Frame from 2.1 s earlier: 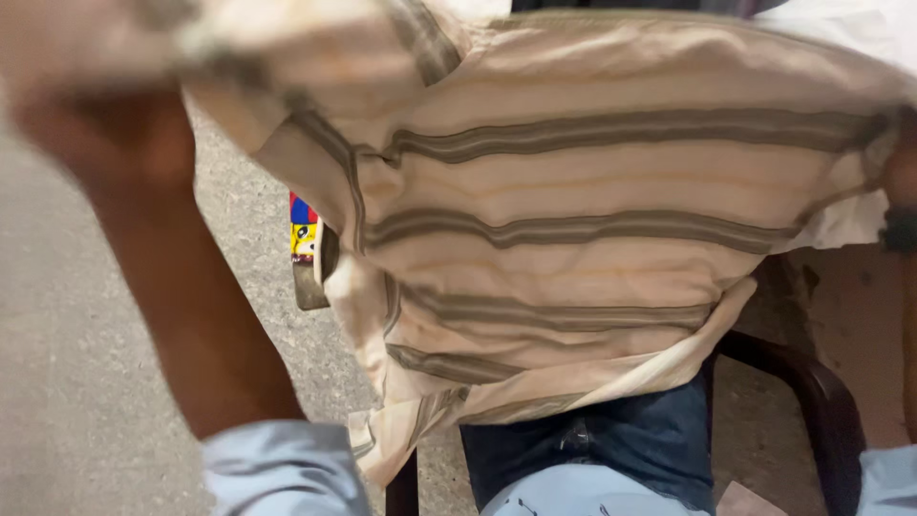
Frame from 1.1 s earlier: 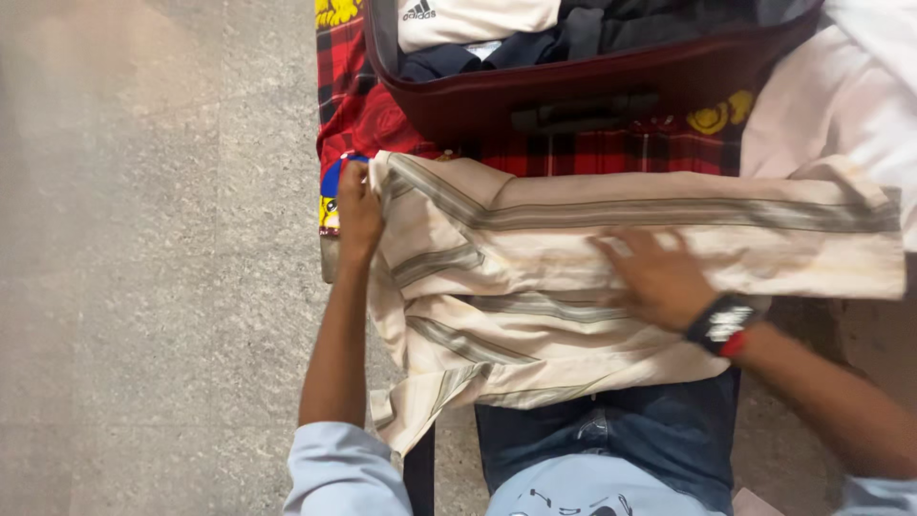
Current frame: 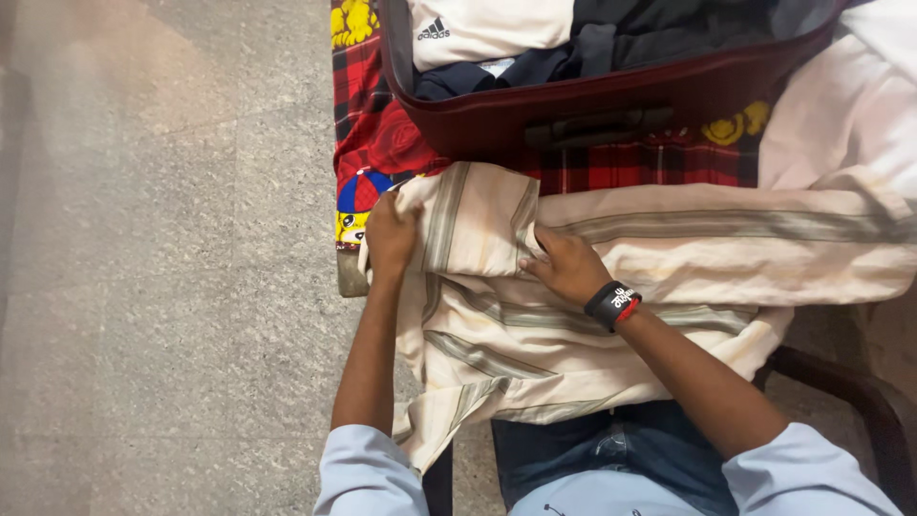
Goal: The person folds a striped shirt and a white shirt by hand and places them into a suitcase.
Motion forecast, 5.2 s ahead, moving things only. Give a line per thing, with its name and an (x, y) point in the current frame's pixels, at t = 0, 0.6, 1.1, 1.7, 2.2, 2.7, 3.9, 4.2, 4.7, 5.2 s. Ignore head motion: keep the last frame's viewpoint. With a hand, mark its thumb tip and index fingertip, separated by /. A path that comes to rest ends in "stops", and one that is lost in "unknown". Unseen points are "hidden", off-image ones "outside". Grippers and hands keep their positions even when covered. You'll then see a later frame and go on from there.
cream striped collared shirt: (595, 287) (582, 297) (587, 288) (587, 275) (590, 265) (577, 270) (583, 288) (579, 294) (573, 281) (578, 265)
left hand: (419, 200)/(398, 194) (483, 254)/(467, 207) (451, 204)/(433, 174) (426, 185)/(405, 184) (463, 253)/(455, 194) (431, 250)/(435, 226) (367, 212)/(357, 201) (436, 243)/(411, 203) (404, 356)/(400, 340) (371, 371)/(391, 363)
right hand: (522, 262)/(533, 240) (539, 263)/(545, 236) (817, 194)/(820, 159) (843, 141)/(847, 148) (723, 257)/(724, 204) (715, 268)/(718, 251) (527, 240)/(531, 233) (531, 252)/(535, 237) (762, 384)/(750, 321) (819, 332)/(827, 291)

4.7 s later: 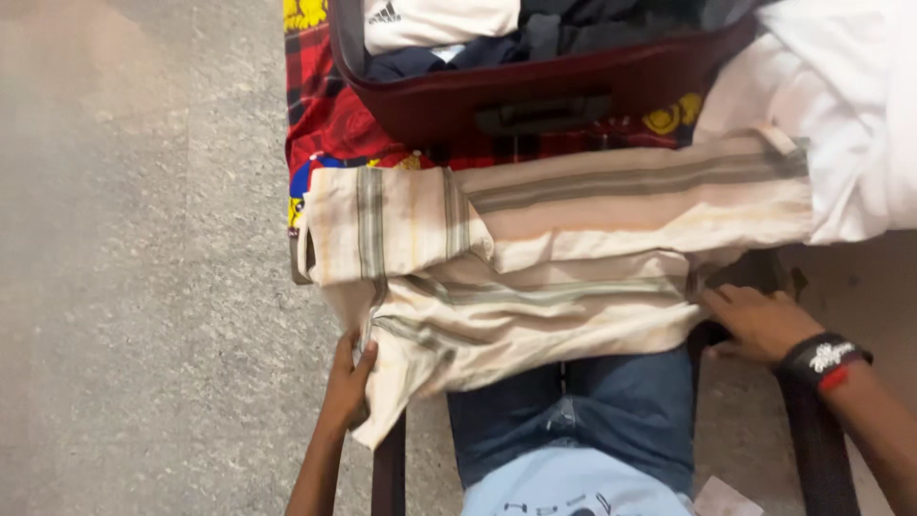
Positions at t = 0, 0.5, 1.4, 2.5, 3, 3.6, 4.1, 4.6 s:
cream striped collared shirt: (537, 261) (542, 246) (554, 283) (562, 241) (541, 230) (543, 242) (572, 235) (542, 245)
left hand: (372, 341)/(369, 327) (339, 358)/(359, 350) (265, 409)/(243, 414) (311, 253)/(305, 259) (371, 271)/(367, 251) (340, 242)/(306, 201) (423, 311)/(397, 280) (379, 352)/(375, 324)
right hand: (715, 352)/(704, 294) (765, 302)/(771, 264) (807, 393)/(811, 369) (785, 261)/(786, 235) (591, 274)/(583, 230) (457, 266)/(444, 239) (511, 220)/(521, 244) (513, 344)/(527, 351)

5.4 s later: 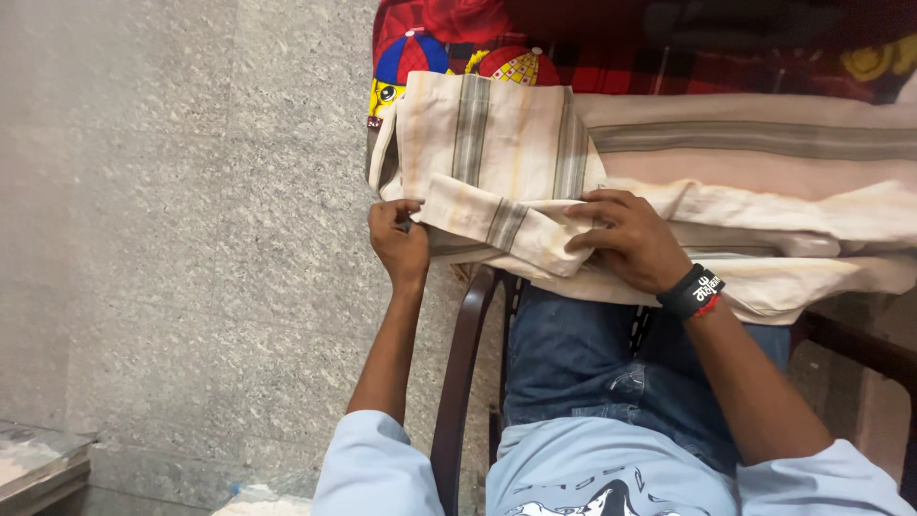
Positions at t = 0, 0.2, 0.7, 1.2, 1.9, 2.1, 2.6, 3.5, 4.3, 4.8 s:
cream striped collared shirt: (645, 193) (647, 186) (648, 200) (647, 207) (667, 205) (653, 200) (634, 199) (627, 186) (617, 189) (618, 194)
left hand: (412, 227)/(414, 209) (401, 221)/(398, 215) (395, 238)/(409, 239) (434, 223)/(405, 167) (516, 279)/(510, 240) (616, 350)/(642, 291) (653, 312)/(670, 270) (682, 251)/(695, 211) (905, 161)/(879, 110) (906, 164)/outside
right hand: (593, 251)/(572, 245) (612, 250)/(599, 252) (602, 251)/(594, 222) (581, 257)/(594, 220) (714, 275)/(716, 228) (880, 300)/(897, 265) (877, 286)/(868, 286) outside/(903, 249) (833, 291)/(802, 275) (839, 286)/(815, 263)

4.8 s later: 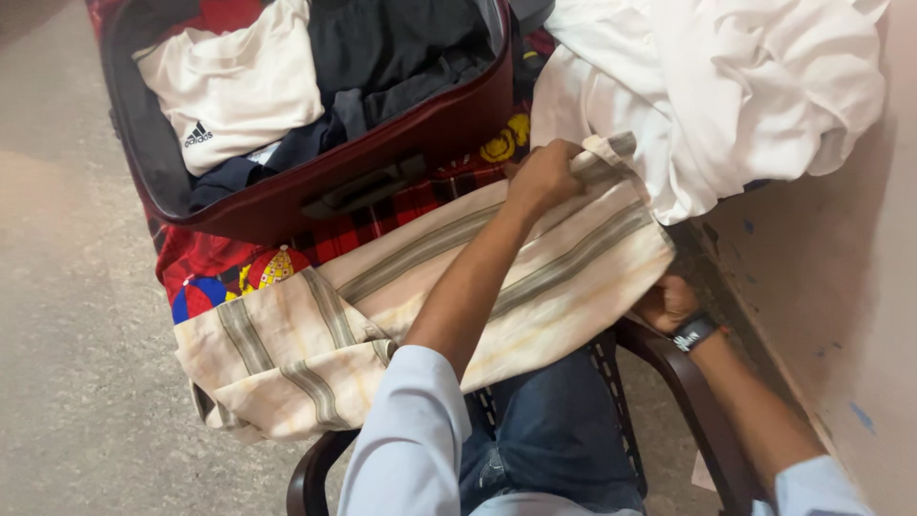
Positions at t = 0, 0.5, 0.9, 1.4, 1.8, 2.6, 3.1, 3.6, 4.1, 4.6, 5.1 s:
cream striped collared shirt: (430, 287) (417, 314) (380, 328) (380, 318) (366, 342) (323, 357) (339, 346) (420, 288) (424, 288) (360, 310) (367, 303)
left hand: (586, 188)/(582, 155) (517, 176)/(526, 158) (443, 323)/(427, 309) (564, 342)/(557, 311) (492, 395)/(476, 354) (405, 430)/(379, 427) (454, 402)/(438, 361) (538, 377)/(518, 314) (497, 385)/(482, 335) (317, 386)/(280, 381) (376, 344)/(342, 324)
right hand: (641, 272)/(621, 259) (591, 359)/(579, 329) (540, 353)/(525, 323) (502, 222)/(525, 205) (498, 208)/(500, 201) (398, 277)/(399, 240) (422, 251)/(438, 202) (508, 174)/(531, 113) (520, 152)/(548, 98) (399, 224)/(412, 185) (385, 258)/(391, 246)

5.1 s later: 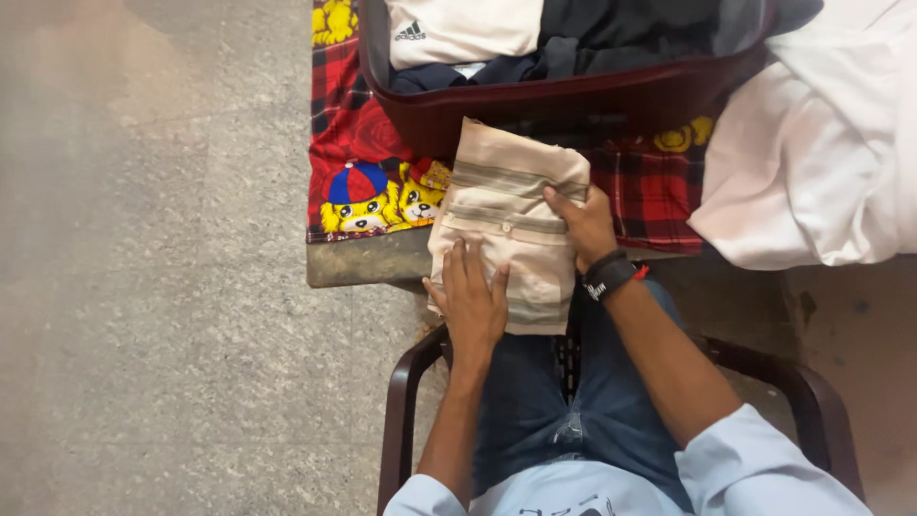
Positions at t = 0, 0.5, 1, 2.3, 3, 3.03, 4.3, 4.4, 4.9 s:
cream striped collared shirt: (509, 229) (554, 129) (555, 239) stops
left hand: (507, 268)/(475, 242) (505, 208)/(534, 183) (464, 273)/(448, 261) (481, 234)/(471, 225) (471, 210)/(464, 208) (470, 210)/(465, 208) (485, 185)/(464, 189) (486, 191)/(468, 190) (498, 207)/(486, 185)
right hand: (545, 192)/(545, 186) (557, 237)/(554, 179) (558, 304)/(556, 270) (603, 241)/(622, 221) (603, 240)/(623, 222) (603, 240)/(623, 222) (608, 236)/(625, 215) (604, 224)/(622, 204) (583, 195)/(597, 171)

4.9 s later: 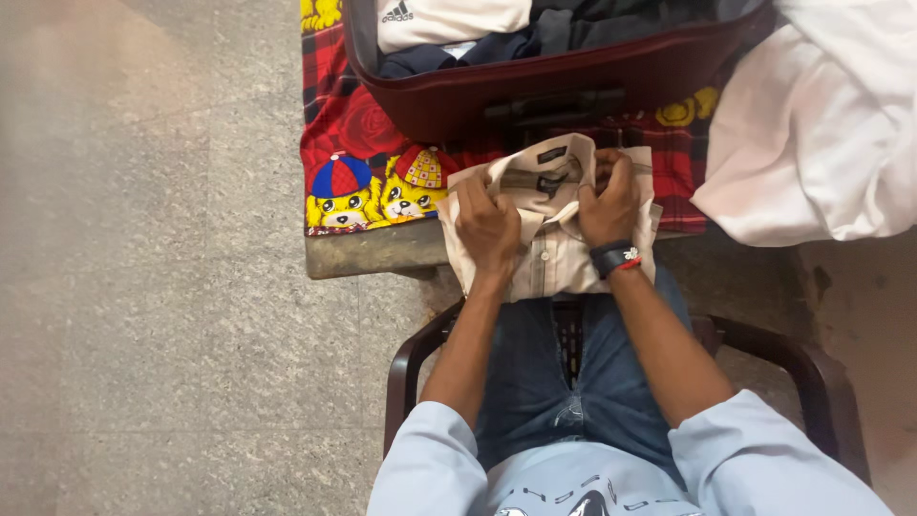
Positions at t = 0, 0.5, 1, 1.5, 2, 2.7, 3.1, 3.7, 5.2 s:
cream striped collared shirt: (552, 222) (552, 224) (548, 222) (549, 231) (551, 228) (568, 233) outside outside outside
left hand: (499, 192)/(486, 169) (500, 173)/(498, 166) (505, 177)/(489, 158) (522, 196)/(485, 169) (476, 245)/(437, 237) (477, 239)/(467, 228) outside (556, 15)/outside (544, 16)/outside
right hand: (587, 178)/(601, 153) (534, 208)/(532, 188) (525, 204)/(524, 172) (566, 198)/(580, 156) (630, 229)/(663, 202) (645, 223)/(637, 196) outside outside outside

